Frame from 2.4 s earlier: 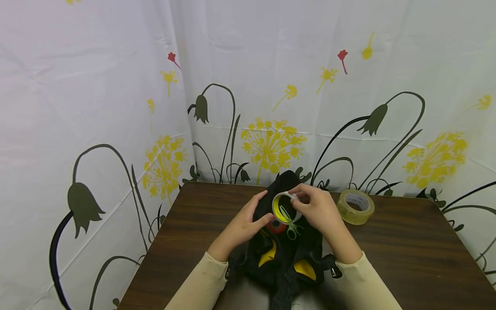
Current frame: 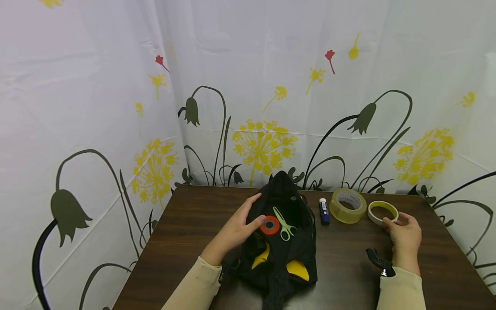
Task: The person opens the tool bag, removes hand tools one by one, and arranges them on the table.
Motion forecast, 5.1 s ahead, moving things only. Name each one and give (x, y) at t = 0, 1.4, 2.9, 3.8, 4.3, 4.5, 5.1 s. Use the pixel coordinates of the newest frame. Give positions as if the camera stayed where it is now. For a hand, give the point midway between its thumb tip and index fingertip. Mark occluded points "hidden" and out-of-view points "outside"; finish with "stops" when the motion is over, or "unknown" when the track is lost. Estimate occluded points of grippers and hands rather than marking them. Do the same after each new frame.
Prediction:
right hand: (380, 216) (374, 188) (257, 209) (256, 219) (260, 221) (260, 220) (256, 217)

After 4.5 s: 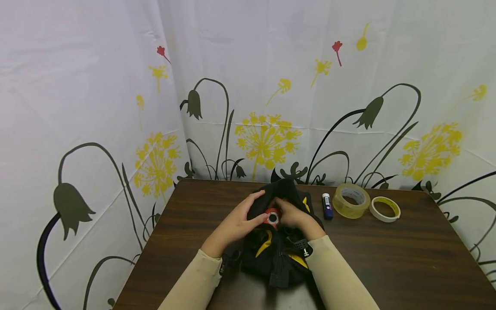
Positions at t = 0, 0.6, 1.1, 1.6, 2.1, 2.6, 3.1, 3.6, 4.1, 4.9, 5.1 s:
orange tape roll: (272, 217) (271, 214) (272, 206) (280, 198) (302, 194) (326, 206) (334, 227) (334, 231) stops
right hand: (263, 215) (259, 212) (258, 205) (269, 194) (297, 190) (322, 201) (329, 219) (325, 225) (324, 229) stops

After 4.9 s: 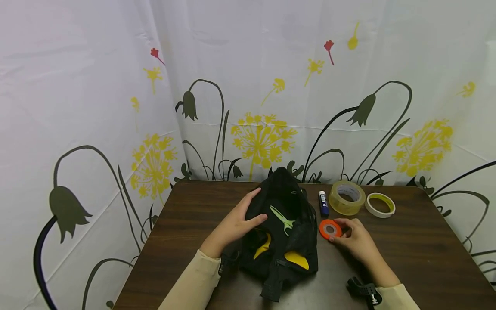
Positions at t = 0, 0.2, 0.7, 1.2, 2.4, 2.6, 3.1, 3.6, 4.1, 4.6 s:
right hand: (321, 228) (320, 228) (323, 224) (333, 218) (276, 196) (270, 192) (259, 191) (254, 198) (253, 201) (249, 205)

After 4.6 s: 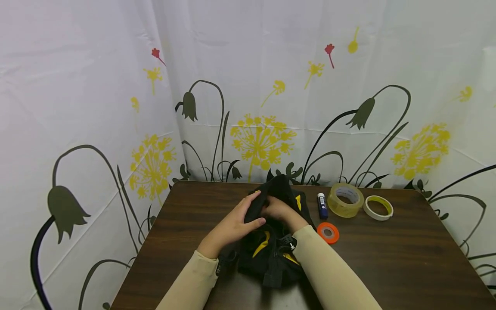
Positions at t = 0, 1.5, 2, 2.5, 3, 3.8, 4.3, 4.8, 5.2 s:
teal utility knife: hidden (265, 210) (266, 208) (269, 205) (276, 204) (286, 203) (299, 206) (317, 219) (338, 230)
right hand: (248, 207) (249, 208) (253, 208) (260, 196) (268, 181) (279, 186) (292, 193) (309, 205) (329, 217)

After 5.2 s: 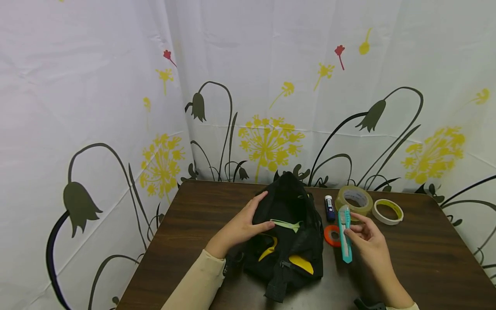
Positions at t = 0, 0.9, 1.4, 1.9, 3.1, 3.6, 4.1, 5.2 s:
teal utility knife: (346, 233) (361, 247) (362, 249) (360, 245) stops
right hand: (337, 220) (347, 232) (347, 233) (347, 231) (350, 230) (353, 223) (324, 208) (264, 200)

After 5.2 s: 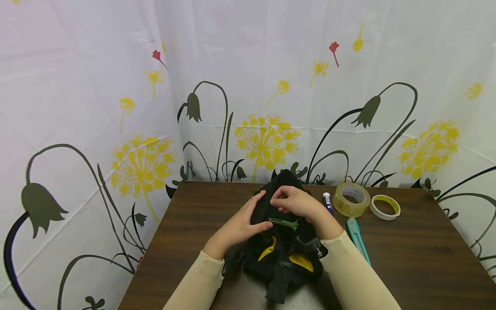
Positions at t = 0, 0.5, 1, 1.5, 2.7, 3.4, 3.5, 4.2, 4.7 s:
light green scissors: (287, 223) (287, 223) hidden hidden (276, 213) (277, 212) (279, 213) (288, 210) (306, 210)
right hand: (262, 201) (263, 211) (270, 218) (271, 214) (272, 218) (265, 207) (266, 207) (278, 202) (297, 206)

